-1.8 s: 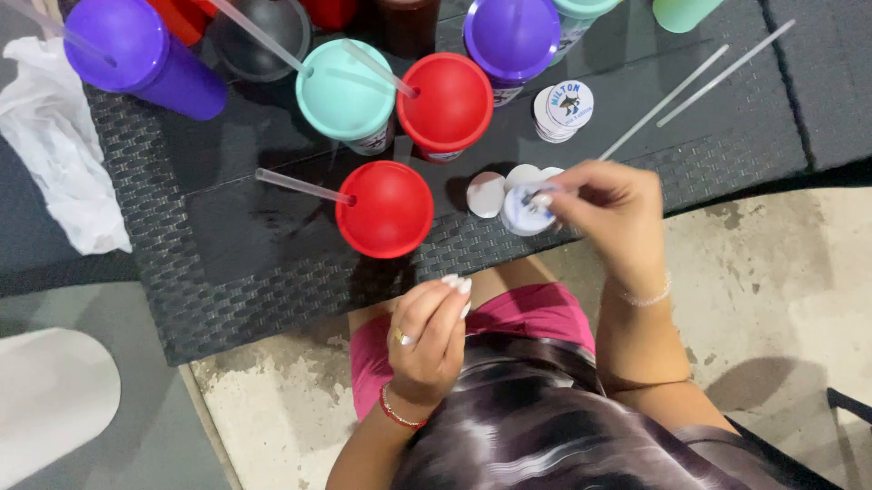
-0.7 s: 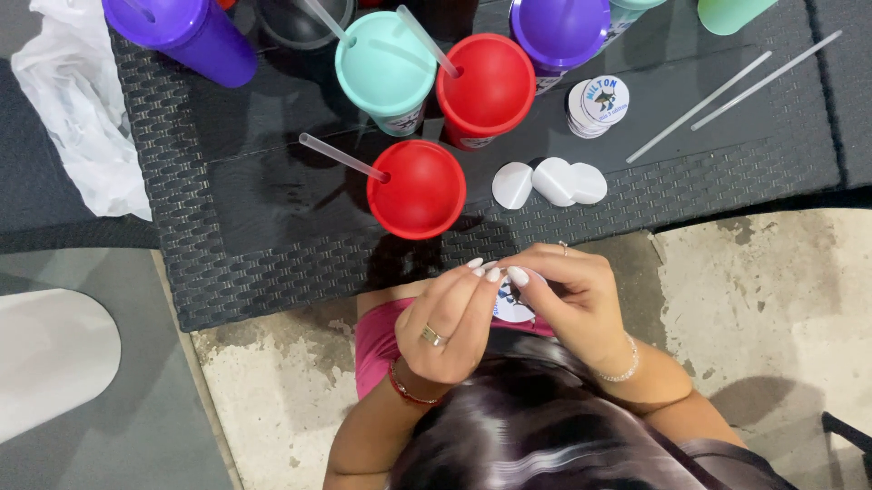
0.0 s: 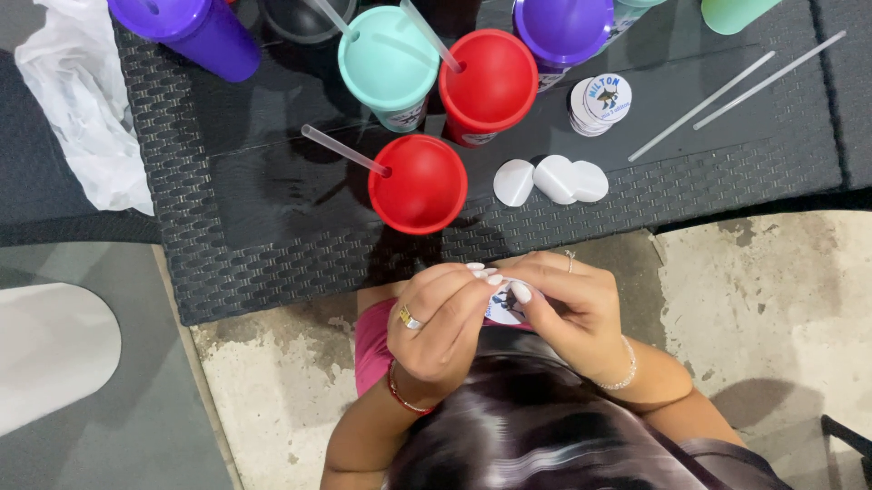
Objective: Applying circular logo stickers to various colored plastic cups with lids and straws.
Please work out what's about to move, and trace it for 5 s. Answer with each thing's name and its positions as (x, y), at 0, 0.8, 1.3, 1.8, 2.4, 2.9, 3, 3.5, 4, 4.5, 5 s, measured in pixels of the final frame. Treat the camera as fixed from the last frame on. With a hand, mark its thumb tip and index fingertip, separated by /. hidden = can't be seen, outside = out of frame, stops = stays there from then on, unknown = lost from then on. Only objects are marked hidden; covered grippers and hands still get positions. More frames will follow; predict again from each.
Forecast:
round Milton logo sticker: (507, 302) (506, 308) (509, 311) (513, 316) (513, 315) (509, 312) (509, 311) (516, 328) (522, 304) (522, 293) (525, 295)
left hand: (494, 280)/(496, 283) (499, 282)/(495, 298) (503, 292)/(500, 302) (501, 304)/(502, 301) (491, 285)/(491, 307) (493, 302)/(495, 309) (492, 300)/(495, 308) (503, 325)/(508, 329) (502, 307)/(496, 308) (496, 298)/(508, 300) (497, 295)/(507, 294)
right hand: (517, 285)/(489, 281) (519, 288)/(488, 287) (522, 293)/(491, 290) (527, 297)/(499, 295) (516, 301)/(486, 292) (517, 305)/(494, 291) (521, 307)/(494, 290) (532, 318)/(499, 308) (521, 294)/(517, 293) (533, 282)/(522, 283) (534, 283)/(524, 283)

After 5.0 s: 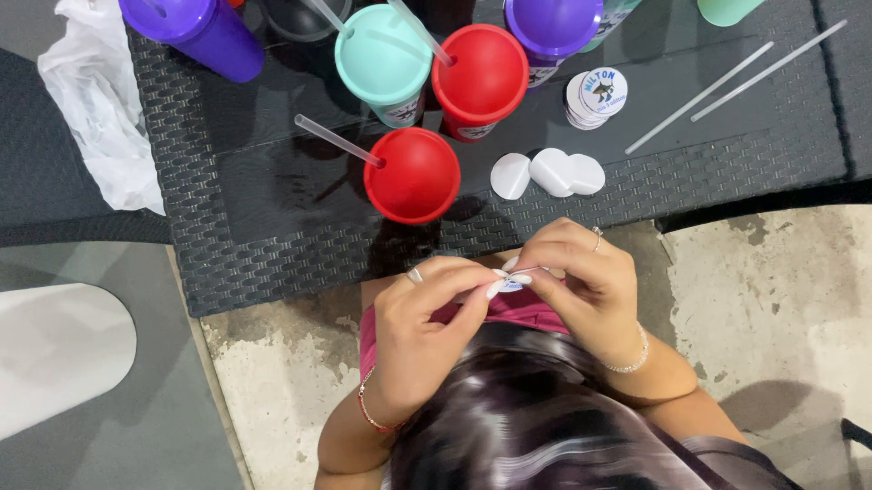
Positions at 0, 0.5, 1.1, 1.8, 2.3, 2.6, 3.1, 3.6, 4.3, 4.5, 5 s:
round Milton logo sticker: (515, 280) (515, 277) (517, 278) (518, 280) (518, 279) (520, 280) (523, 291) (515, 306) (519, 311) stops
left hand: (488, 280)/(497, 279) (496, 282)/(502, 278) (495, 279)/(502, 274) (499, 280)/(506, 274) (498, 282)/(506, 277) (499, 280)/(508, 273) (508, 308)/(511, 292) (509, 327)/(511, 319) (509, 322)/(519, 315) (507, 328)/(519, 320) (505, 336)/(520, 321)
right hand: (524, 269)/(516, 269) (519, 265)/(516, 266) (520, 264)/(519, 265) (523, 265)/(522, 266) (523, 266)/(519, 268) (528, 264)/(525, 268) (534, 290)/(526, 282) (541, 320)/(532, 304) (544, 329)/(535, 307) (547, 329)/(536, 311) (553, 333)/(534, 317)

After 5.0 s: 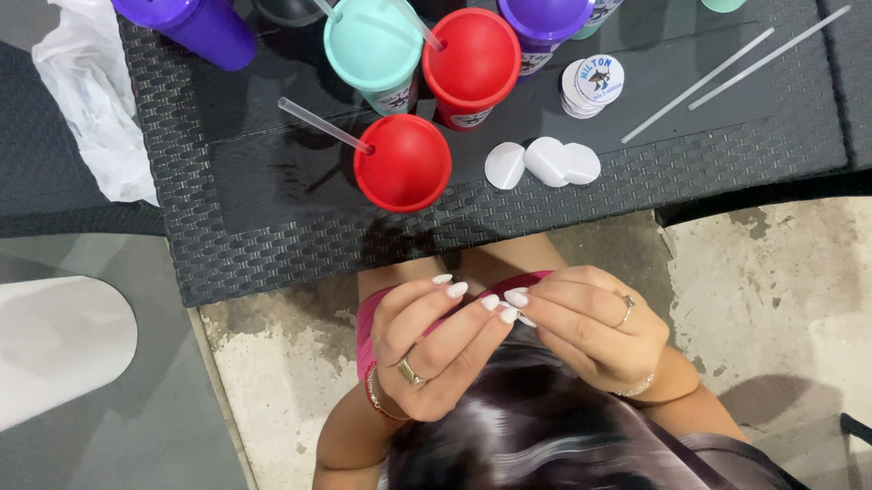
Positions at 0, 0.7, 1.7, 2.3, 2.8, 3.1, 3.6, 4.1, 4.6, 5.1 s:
round Milton logo sticker: (511, 306) (513, 308) (514, 308) (513, 306) (512, 307) (512, 306) (488, 284) (507, 239) (497, 241) (488, 244)
white round sticker backing paper: hidden hidden hidden hidden hidden hidden (505, 279) (567, 162) (557, 154) (557, 154)
left hand: (492, 325)/(508, 311) (494, 317)/(508, 312) (491, 322)/(506, 306) (502, 288)/(501, 292) (506, 297)/(508, 297) (506, 288)/(502, 292) (493, 281)/(497, 291) (479, 239)/(480, 243) (463, 239)/(455, 246) (438, 201)/(354, 138)
right hand: (542, 323)/(524, 307) (543, 322)/(526, 302) (543, 319)/(530, 304) (522, 297)/(515, 289) (526, 300)/(516, 297) (530, 302)/(517, 295) (514, 278)/(505, 278) (577, 154)/(574, 152) (508, 245)/(520, 246) (497, 247)/(500, 245)

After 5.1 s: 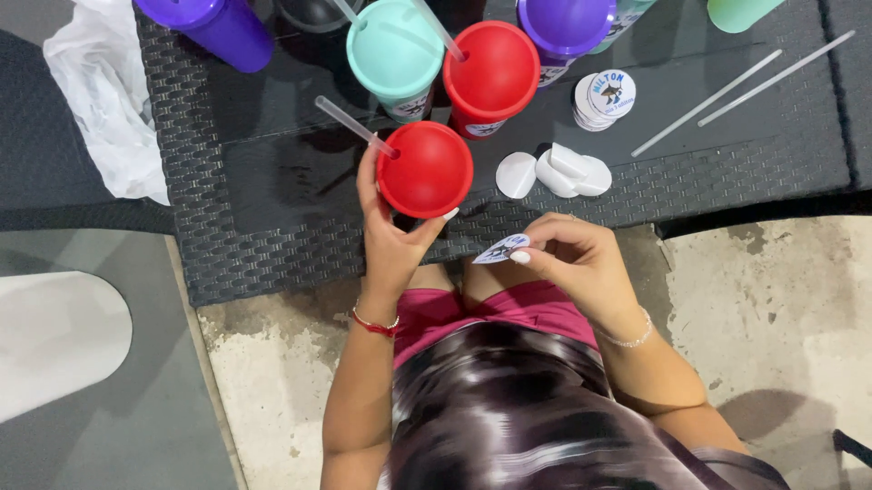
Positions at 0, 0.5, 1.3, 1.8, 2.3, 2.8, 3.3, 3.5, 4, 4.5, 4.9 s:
red cup with lid and straw: (424, 171) (404, 190) (401, 195) (401, 195) (408, 197) (404, 201) (408, 199) (422, 191) (414, 137) stops
purple cup with lid and straw: (204, 19) (204, 19) (204, 19) (204, 19) (204, 19) (204, 19) (204, 19) (204, 19) (204, 19) (187, 1) (365, 249)
round Milton logo sticker: (501, 249) (428, 231) (429, 227) (428, 226) (430, 230) (418, 236) (422, 236) (426, 236) hidden hidden hidden
left hand: (452, 205)/(371, 139) (395, 200)/(378, 155) (391, 199)/(387, 154) (393, 200)/(387, 154) (402, 204)/(391, 154) (380, 203)/(397, 162) (384, 205)/(389, 160) (437, 241)/(387, 156) (404, 198)/(336, 123) (248, 40)/outside (388, 297)/(355, 239)
right hand: (510, 253)/(514, 250) (438, 231)/(448, 235) (438, 227)/(451, 229) (435, 224)/(449, 226) (402, 218)/(420, 164) (422, 234)/(426, 171) (428, 236)/(432, 170) (421, 243)/(435, 155) (475, 240)/(497, 182) (545, 242)/(571, 208) (444, 293)/(449, 224)

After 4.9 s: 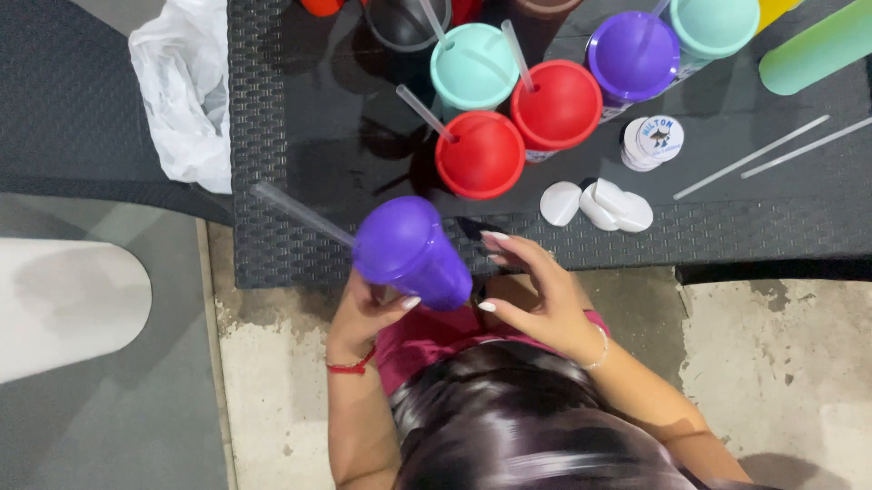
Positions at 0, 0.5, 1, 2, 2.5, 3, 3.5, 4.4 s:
purple cup with lid and straw: (411, 253) (440, 242) (423, 239) (380, 215) (388, 192) stops
round Milton logo sticker: (659, 137) (659, 137) (659, 137) (662, 133) (647, 177) (526, 267) (530, 274) (536, 282)
left hand: (424, 303)/(399, 243) (458, 273)/(413, 217) (451, 267)/(394, 223) (416, 248)/(369, 212) (362, 254)/(322, 213) (514, 243)/(515, 242) (519, 242)/(522, 248) (532, 250)/(534, 259)
right hand: (481, 305)/(496, 240) (502, 265)/(521, 224) (680, 150)/(696, 122) (666, 135)/(680, 117) (648, 171)/(667, 164) (531, 259)/(523, 248) (538, 260)/(530, 252) (540, 269)/(538, 261)

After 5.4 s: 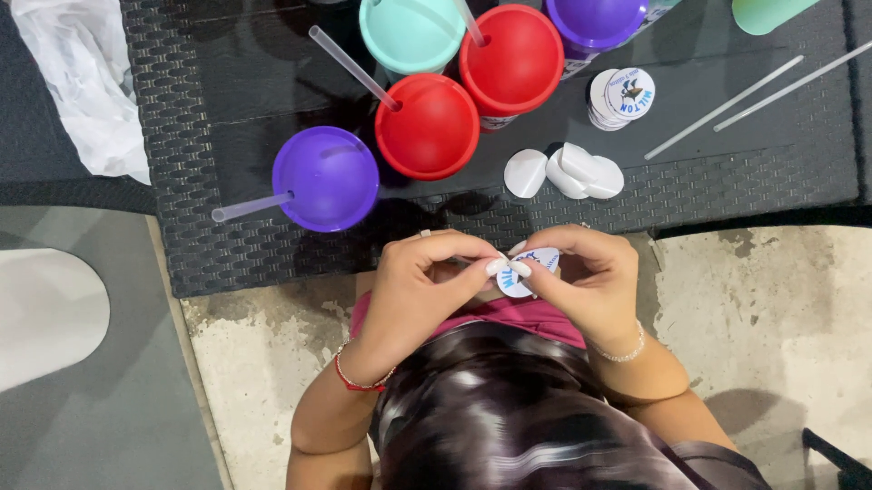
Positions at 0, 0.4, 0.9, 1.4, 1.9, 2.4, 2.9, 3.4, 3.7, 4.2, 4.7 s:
round Milton logo sticker: (525, 272) (530, 271) (532, 273) (531, 274) (520, 272) (525, 282) (526, 286) (532, 287) (534, 278) (544, 285) (546, 287)
left hand: (493, 265)/(501, 257) (497, 263)/(503, 256) (502, 270)/(508, 261) (503, 269)/(509, 260) (503, 259)/(515, 262) (521, 255)/(526, 258) (528, 259)/(530, 262) (530, 257)/(531, 277) (523, 261)/(497, 254) (520, 278)/(526, 274) (520, 284)/(527, 278)
right hand: (514, 263)/(522, 248) (519, 263)/(524, 249) (520, 263)/(526, 249) (519, 265)/(525, 251) (532, 256)/(526, 251) (537, 259)/(534, 258) (537, 262)/(534, 261) (533, 260)/(527, 258) (526, 272)/(533, 259) (542, 272)/(553, 249) (543, 281)/(572, 254)

